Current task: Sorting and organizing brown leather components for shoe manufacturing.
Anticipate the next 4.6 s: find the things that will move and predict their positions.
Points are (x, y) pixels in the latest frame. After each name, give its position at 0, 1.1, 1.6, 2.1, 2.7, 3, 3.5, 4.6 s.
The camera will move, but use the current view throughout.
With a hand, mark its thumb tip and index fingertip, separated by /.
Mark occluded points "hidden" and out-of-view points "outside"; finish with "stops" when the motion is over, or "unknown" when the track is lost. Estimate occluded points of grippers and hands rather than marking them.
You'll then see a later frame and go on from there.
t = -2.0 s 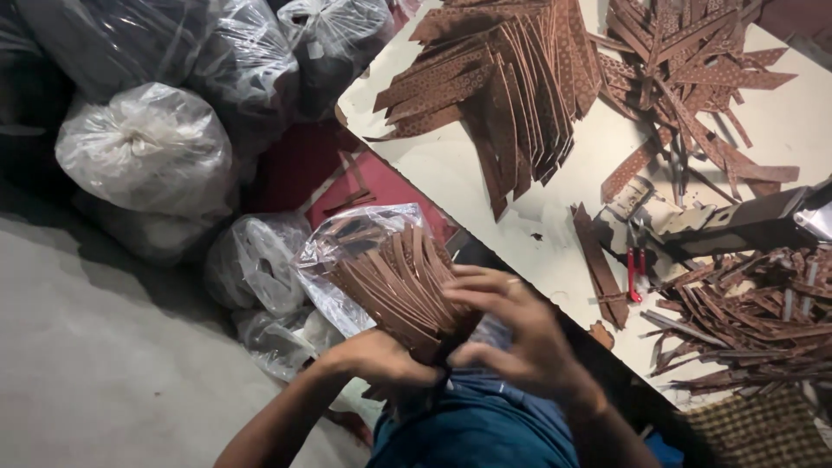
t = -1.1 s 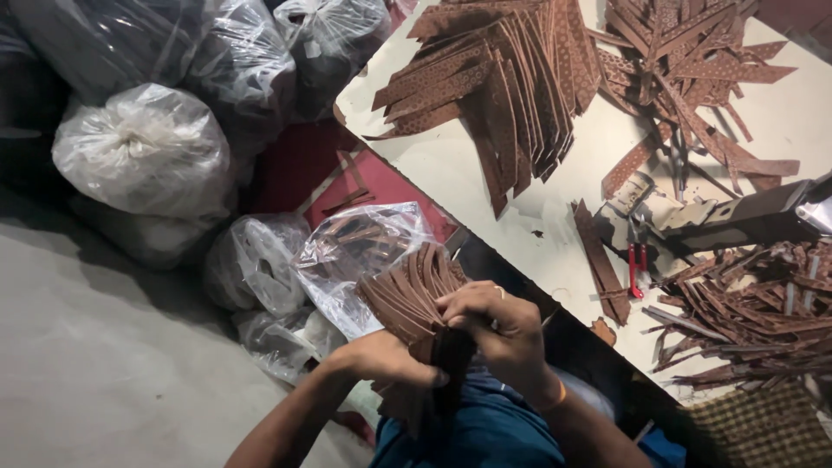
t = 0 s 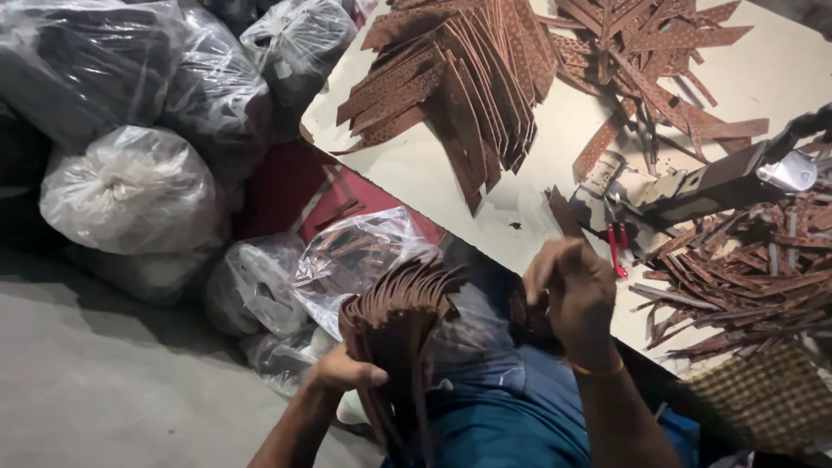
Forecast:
bundle of brown leather straps: (394, 328) (378, 294) (376, 295) (371, 292) (376, 292) (380, 292) (377, 292) (389, 305)
left hand: (383, 380)/(418, 335) (413, 387)/(429, 367) (407, 377)/(423, 366) (422, 374)/(425, 352) (419, 372)/(429, 353) (423, 379)/(427, 363) (417, 383)/(419, 367) (442, 246)/(452, 250)
right hand: (569, 251)/(544, 277) (513, 304)/(511, 287) (535, 296)/(535, 321) (432, 360)/(439, 354) (460, 333)/(458, 329) (531, 298)/(526, 317) (514, 288)/(508, 309) (548, 301)/(460, 257)

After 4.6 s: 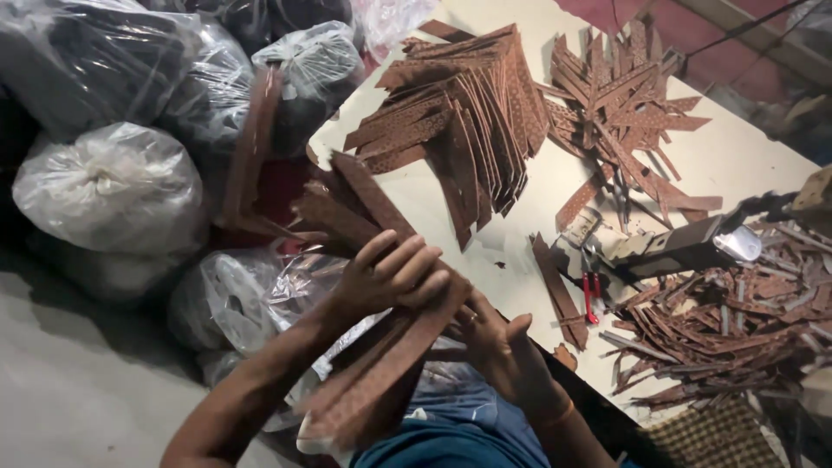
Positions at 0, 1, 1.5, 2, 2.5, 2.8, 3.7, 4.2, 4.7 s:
bundle of brown leather straps: (390, 306) (454, 289) (501, 286) (554, 237) (471, 77) (442, 85) (482, 71) stops
single V-shaped brown leather strap: (247, 175) (376, 190) (413, 195) (209, 221) (267, 259) (280, 279) (423, 330) (405, 317) (401, 319)
left hand: (433, 263)/(443, 266) (485, 279)/(521, 270) (402, 227)/(397, 217) (213, 251)/(216, 245) (267, 280)/(273, 281) (282, 290)/(286, 285) (427, 332)/(434, 332) (401, 316)/(414, 321) (400, 323)/(409, 325)
right hand: (529, 317)/(448, 275) (501, 308)/(488, 274) (533, 309)/(506, 302) (588, 255)/(604, 199) (514, 113)/(523, 57) (491, 109)/(519, 75) (441, 316)/(437, 311) (477, 307)/(463, 290) (492, 257)/(480, 268)

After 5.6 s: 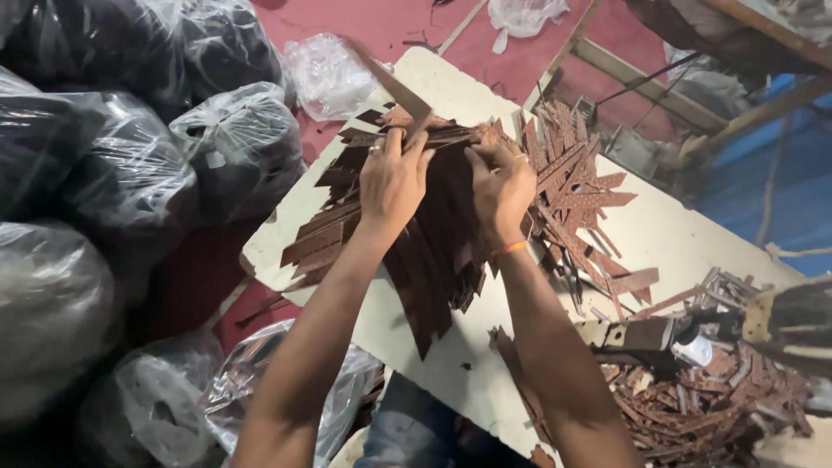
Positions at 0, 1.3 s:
single V-shaped brown leather strap: (403, 99) (452, 329)
left hand: (427, 151)/(419, 122) (455, 390)/(456, 359)
right hand: (469, 153)/(478, 147) (463, 370)/(473, 337)

